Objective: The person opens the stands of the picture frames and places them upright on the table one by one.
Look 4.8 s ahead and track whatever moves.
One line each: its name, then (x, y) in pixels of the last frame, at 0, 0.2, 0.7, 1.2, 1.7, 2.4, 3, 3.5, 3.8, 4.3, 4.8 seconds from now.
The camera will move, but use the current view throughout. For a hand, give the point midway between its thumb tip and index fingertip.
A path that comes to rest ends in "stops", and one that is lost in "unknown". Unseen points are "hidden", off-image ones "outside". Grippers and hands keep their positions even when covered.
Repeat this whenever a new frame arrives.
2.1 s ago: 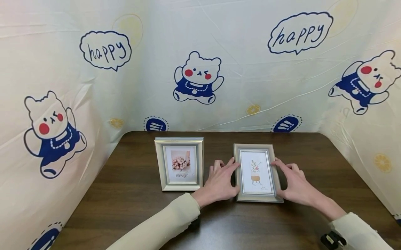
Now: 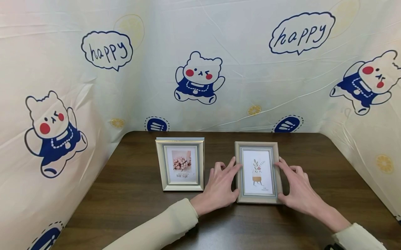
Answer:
left hand: (235, 177) (235, 177) (235, 176) (235, 175) (235, 175) (235, 174) (235, 170) (236, 169) (235, 168) (235, 163) (233, 155)

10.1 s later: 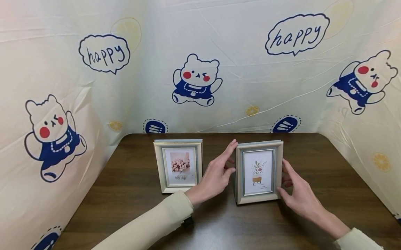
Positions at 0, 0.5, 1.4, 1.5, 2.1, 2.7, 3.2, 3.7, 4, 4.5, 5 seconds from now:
left hand: (231, 156) (231, 158) (231, 160) (231, 161) (232, 163) (236, 168) (239, 171) (243, 177) (244, 179) (249, 183) (252, 186)
right hand: (274, 175) (274, 174) (274, 174) (274, 174) (273, 173) (273, 171) (272, 170) (271, 169) (269, 168) (268, 167) (266, 165)

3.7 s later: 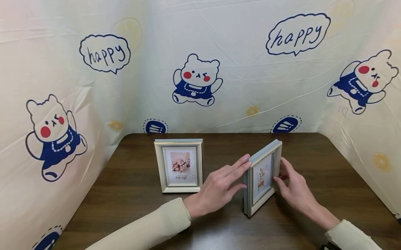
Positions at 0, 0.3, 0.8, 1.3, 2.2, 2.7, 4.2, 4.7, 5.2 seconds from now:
picture frame with potted plant print: (262, 177) (261, 177) (262, 178) (263, 179) (264, 179) (265, 177) (267, 174) (267, 171) (269, 170)
left hand: (243, 176) (244, 178) (250, 183) (252, 185) (260, 191) (262, 191) (269, 189) (270, 184) (275, 184)
right hand: (271, 169) (269, 167) (268, 166) (266, 165) (263, 162) (259, 162) (257, 160) (259, 162) (263, 167)

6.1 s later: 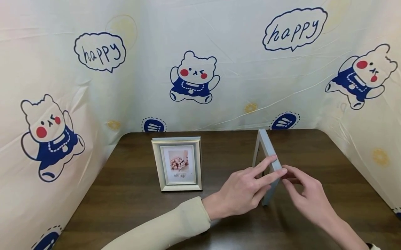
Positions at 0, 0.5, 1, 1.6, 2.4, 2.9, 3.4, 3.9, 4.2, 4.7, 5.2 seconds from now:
left hand: (272, 180) (273, 180) (253, 166) (254, 173) (255, 175) (255, 174) (255, 175) (253, 175) (252, 174) (250, 174) (248, 173)
right hand: (276, 175) (270, 184) stops

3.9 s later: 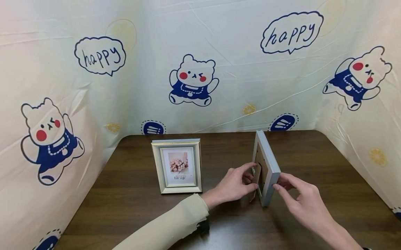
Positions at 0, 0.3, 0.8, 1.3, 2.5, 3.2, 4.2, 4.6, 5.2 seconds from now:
picture frame with potted plant print: (266, 169) (265, 168) (265, 169) (265, 169) (260, 169) (256, 170) (252, 171) stops
left hand: (253, 176) (251, 175) (249, 175) (248, 175) (243, 174) (238, 175) (237, 176) (236, 175) (236, 171)
right hand: (269, 184) (268, 184) (268, 184) (268, 184) (263, 185) (256, 185) (249, 186) (250, 188) (251, 189)

